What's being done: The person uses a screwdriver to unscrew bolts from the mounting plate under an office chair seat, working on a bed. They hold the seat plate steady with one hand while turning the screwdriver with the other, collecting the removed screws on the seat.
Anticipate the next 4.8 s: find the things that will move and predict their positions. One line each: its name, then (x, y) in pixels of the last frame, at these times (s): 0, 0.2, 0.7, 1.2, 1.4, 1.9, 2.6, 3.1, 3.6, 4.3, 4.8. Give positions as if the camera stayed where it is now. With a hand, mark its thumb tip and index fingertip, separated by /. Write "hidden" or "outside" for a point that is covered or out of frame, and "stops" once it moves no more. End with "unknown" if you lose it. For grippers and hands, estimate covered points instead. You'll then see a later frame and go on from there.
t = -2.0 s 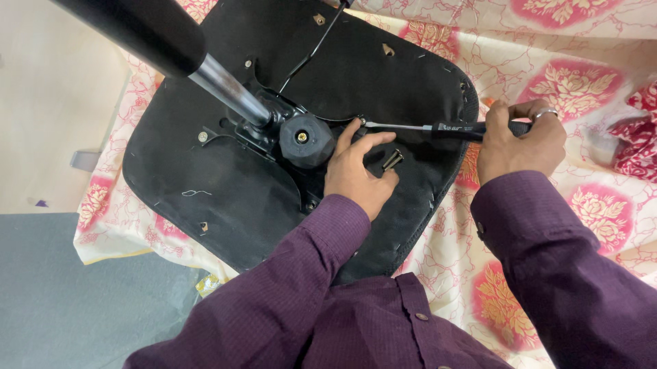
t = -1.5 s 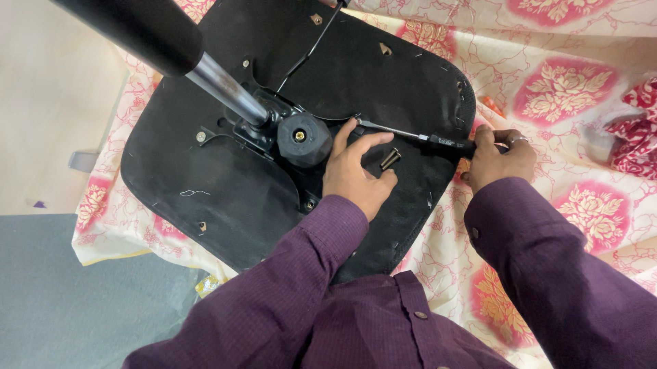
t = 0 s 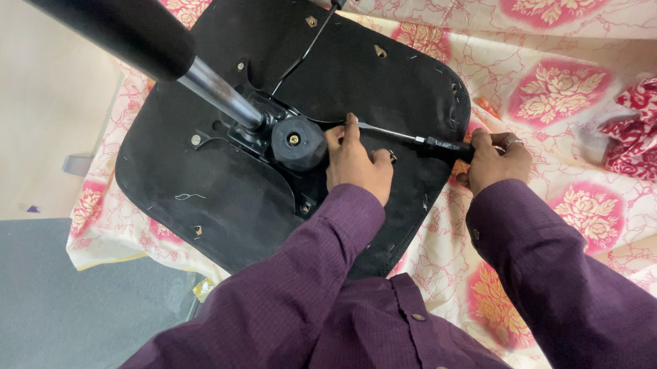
black-handled screwdriver: (436, 142) (437, 143) (453, 124) (446, 95) (444, 89) (419, 64) (399, 63) (386, 65) (374, 64) (370, 61) (386, 61)
left hand: (380, 153)/(347, 117) (380, 147)/(354, 118) (387, 132)/(357, 116) (373, 140)/(358, 117) (373, 145)/(353, 117) (369, 140)/(354, 117) (363, 136)/(353, 118) (364, 137)/(354, 117) (359, 129)/(353, 117) (359, 127)/(353, 116) (358, 135)/(355, 116)
right hand: (479, 133)/(479, 141) (482, 130)/(482, 141) (507, 110)/(506, 122) (502, 74)/(513, 85) (480, 75)/(492, 76) (452, 56)/(482, 23) (407, 28)/(438, 1) (382, 44)/outside (369, 42)/outside (374, 28)/outside outside

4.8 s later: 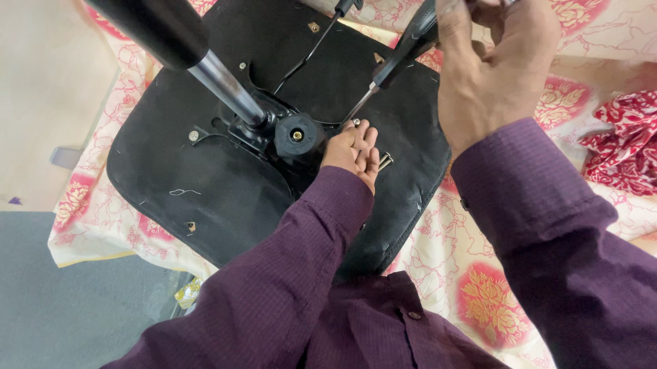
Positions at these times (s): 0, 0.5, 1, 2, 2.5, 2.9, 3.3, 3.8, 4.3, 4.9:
black-handled screwdriver: (395, 62) (431, 57) (445, 82) (448, 97) (461, 96) (433, 72) (422, 71) (408, 66) (406, 80) (405, 84)
left hand: (358, 136)/(355, 119) (358, 136)/(356, 119) (357, 128)/(358, 123) (358, 129)/(358, 121) (354, 129)/(357, 121) (349, 126)/(357, 118) (348, 125)/(356, 118) (348, 128)/(356, 119) (350, 132)/(354, 119) (355, 136)/(353, 123)
right hand: outside outside (503, 61)/(499, 47) (514, 73)/(508, 59) (540, 71)/(543, 60) (490, 34)/(495, 14) (471, 44)/(471, 30) (419, 49)/outside (422, 72)/(428, 9) (409, 71)/(423, 11)

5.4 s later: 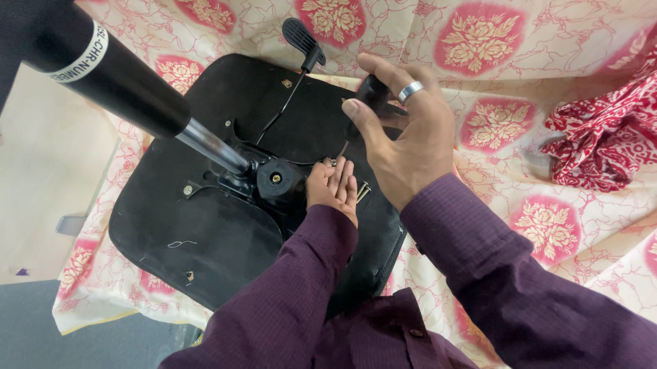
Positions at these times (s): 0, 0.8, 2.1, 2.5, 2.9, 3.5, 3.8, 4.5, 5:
black-handled screwdriver: (356, 123) (358, 124) (424, 117) (429, 129) (430, 143) (416, 196) (396, 216) (371, 217) (316, 263)
metal bolt: (334, 162) (335, 162) (345, 203) (339, 209) stops
left hand: (327, 167)/(331, 157) (328, 166)/(331, 158) (337, 205)/(339, 202) (328, 210)/(326, 209) (372, 245)/(332, 211) (276, 236)/(278, 234) (259, 243)/(266, 238) (193, 247)/(206, 246) (142, 230)/(150, 228)
right hand: (354, 106)/(360, 59) (357, 103)/(371, 68) (450, 87)/(468, 62) (461, 99)/(478, 78) (467, 112)/(485, 90) (455, 174)/(473, 160) (432, 199)/(449, 190) (405, 228)/(407, 219) (340, 261)/(353, 249)

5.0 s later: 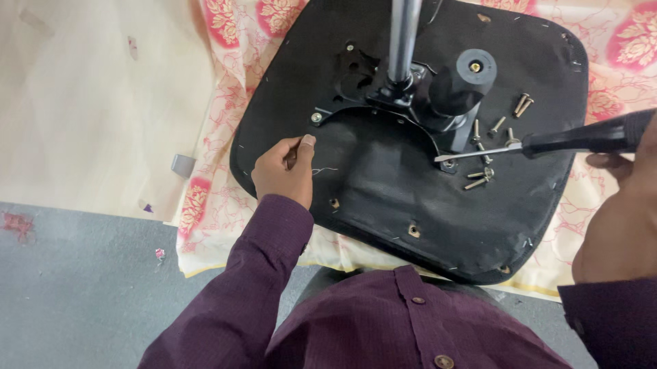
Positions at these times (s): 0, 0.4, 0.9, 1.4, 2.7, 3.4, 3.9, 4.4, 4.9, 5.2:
black-handled screwdriver: (560, 141) (373, 103) (331, 66) (325, 57) (323, 66) (323, 59) (319, 59) (301, 50) (311, 50) (302, 48)
left hand: (310, 139)/(309, 142) (306, 162)/(297, 137) (330, 148)/(309, 111) (332, 142)/(306, 108) (317, 122)/(311, 113) (319, 130)/(311, 117) (317, 128)/(309, 116) (316, 115)/(312, 113) stops
right hand: (634, 115)/(628, 110) (405, 87)/(420, 48) (346, 48)/(342, 8) (329, 48)/outside (326, 41)/(325, 11) (327, 48)/outside (320, 45)/outside (299, 41)/outside (302, 27)/outside (296, 34)/outside

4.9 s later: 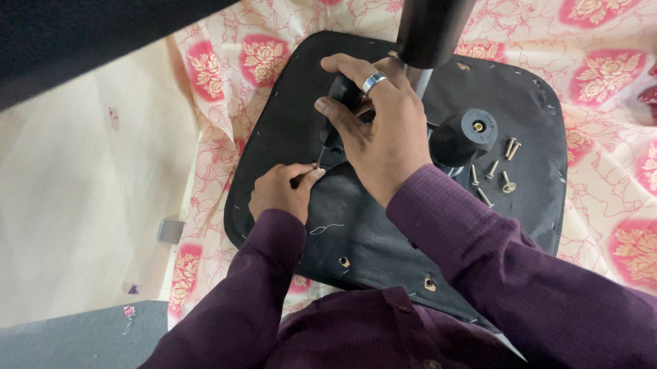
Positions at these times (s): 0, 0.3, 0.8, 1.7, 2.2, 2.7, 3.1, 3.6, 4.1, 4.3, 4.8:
black-handled screwdriver: (332, 125) (322, 125) (318, 122) (310, 107) (297, 99) (318, 113) (303, 95) (314, 117) (330, 118) stops
left hand: (322, 171)/(312, 170) (322, 171)/(312, 169) (319, 172)/(313, 169) (316, 175)/(310, 170) (313, 176)/(306, 173) (320, 169)/(312, 167) (318, 170)/(310, 169) (319, 171)/(312, 169) (328, 183)/(312, 168) stops
right hand: (321, 103)/(328, 60) (315, 110)/(304, 62) (295, 106)/(307, 60) (286, 108)/(286, 64) (289, 108)/(267, 53) (300, 94)/(301, 46) (291, 101)/(271, 47) (290, 96)/(296, 57) (313, 100)/(326, 51) (313, 99)/(325, 51) (307, 101)/(318, 54)

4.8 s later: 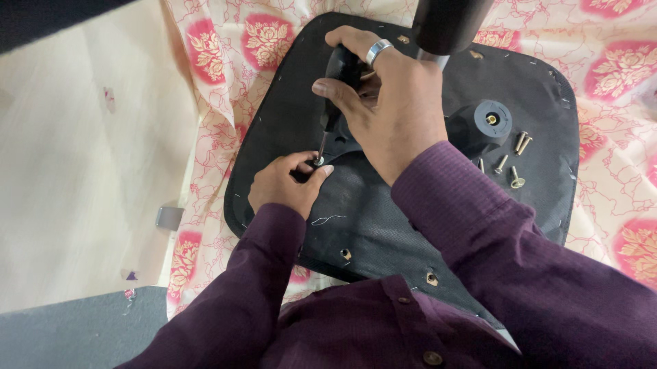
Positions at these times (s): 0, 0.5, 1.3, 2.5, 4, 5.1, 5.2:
black-handled screwdriver: (334, 105) (334, 102) (318, 107) (324, 110) (331, 116) (314, 93) (313, 93)
right hand: (315, 88)/(328, 37) (315, 86)/(329, 36) (306, 94)/(286, 41) (310, 85)/(299, 51) (331, 85)/(324, 46) (288, 98)/(291, 57) (288, 99)/(290, 61)

